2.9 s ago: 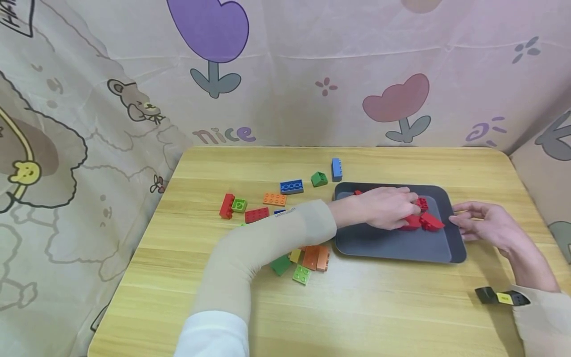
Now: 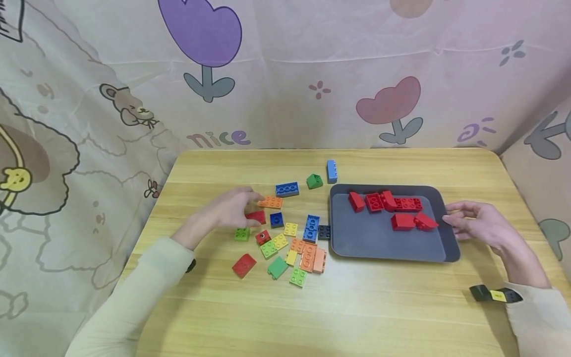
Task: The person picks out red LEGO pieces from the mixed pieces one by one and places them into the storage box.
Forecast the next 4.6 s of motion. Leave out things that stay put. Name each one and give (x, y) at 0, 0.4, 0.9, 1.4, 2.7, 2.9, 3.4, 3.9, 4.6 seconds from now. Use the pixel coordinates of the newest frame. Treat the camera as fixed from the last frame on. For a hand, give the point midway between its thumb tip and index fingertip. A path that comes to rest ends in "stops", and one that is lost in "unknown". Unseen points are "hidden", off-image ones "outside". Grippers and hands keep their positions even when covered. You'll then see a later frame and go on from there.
red 2x4 LEGO brick: (255, 217) (255, 217) (256, 217) (256, 217) (256, 208) (260, 205) (275, 199) (293, 196) (323, 193)
left hand: (256, 213) (255, 220) (255, 220) (255, 220) (254, 211) (258, 208) (274, 202) (291, 197) (323, 199)

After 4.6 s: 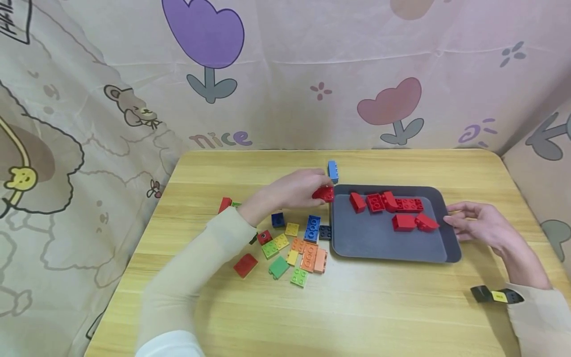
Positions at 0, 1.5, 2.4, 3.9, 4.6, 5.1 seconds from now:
red 2x4 LEGO brick: (324, 193) (378, 217) (383, 227) (391, 227) (392, 224) (383, 225)
left hand: (324, 199) (376, 222) (379, 231) (386, 234) (390, 234) (384, 232)

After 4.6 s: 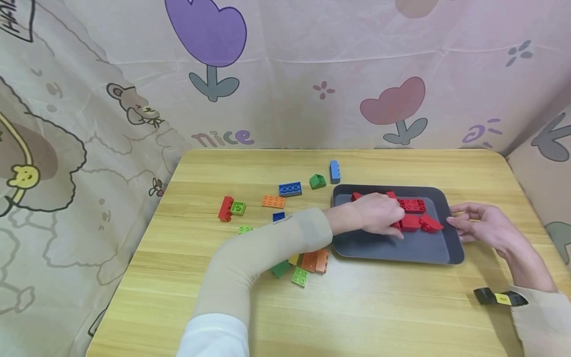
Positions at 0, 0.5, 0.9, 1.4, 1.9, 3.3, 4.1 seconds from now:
left hand: (392, 235) (386, 232) (374, 227) (346, 213) (314, 201) (228, 201) (226, 206)

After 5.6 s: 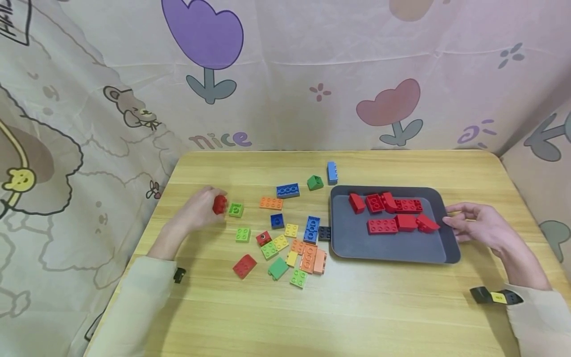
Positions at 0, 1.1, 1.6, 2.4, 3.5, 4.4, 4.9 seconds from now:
long red LEGO brick: (219, 204) (238, 195) (252, 196) (285, 199) (331, 203) hidden hidden
left hand: (216, 207) (234, 197) (250, 198) (285, 202) (331, 207) (348, 207) (353, 216)

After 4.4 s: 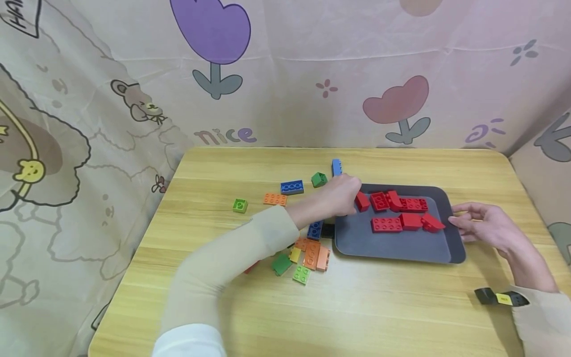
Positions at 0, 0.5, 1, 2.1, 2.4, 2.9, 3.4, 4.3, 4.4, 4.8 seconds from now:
left hand: (353, 205) (358, 214) (357, 215) (358, 217) (356, 210) (346, 203) (327, 196) (276, 200) (272, 204) (269, 224)

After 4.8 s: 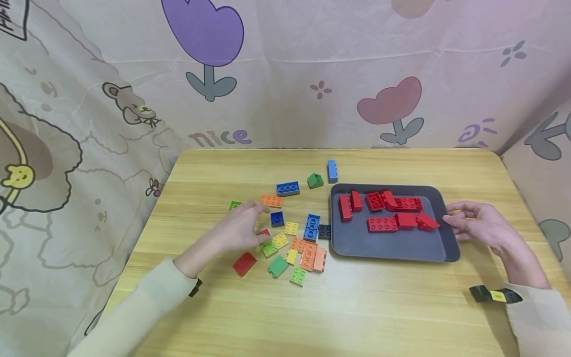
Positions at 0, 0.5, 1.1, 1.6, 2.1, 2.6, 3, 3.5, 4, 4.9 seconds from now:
small red square LEGO brick: (264, 235) (263, 235) (265, 234) (265, 234) (267, 229) (285, 229) (305, 228) (334, 228) (352, 228) (363, 226)
left hand: (265, 226) (266, 237) (263, 239) (260, 240) (264, 234) (282, 232) (303, 231) (332, 233) (352, 232) (365, 229)

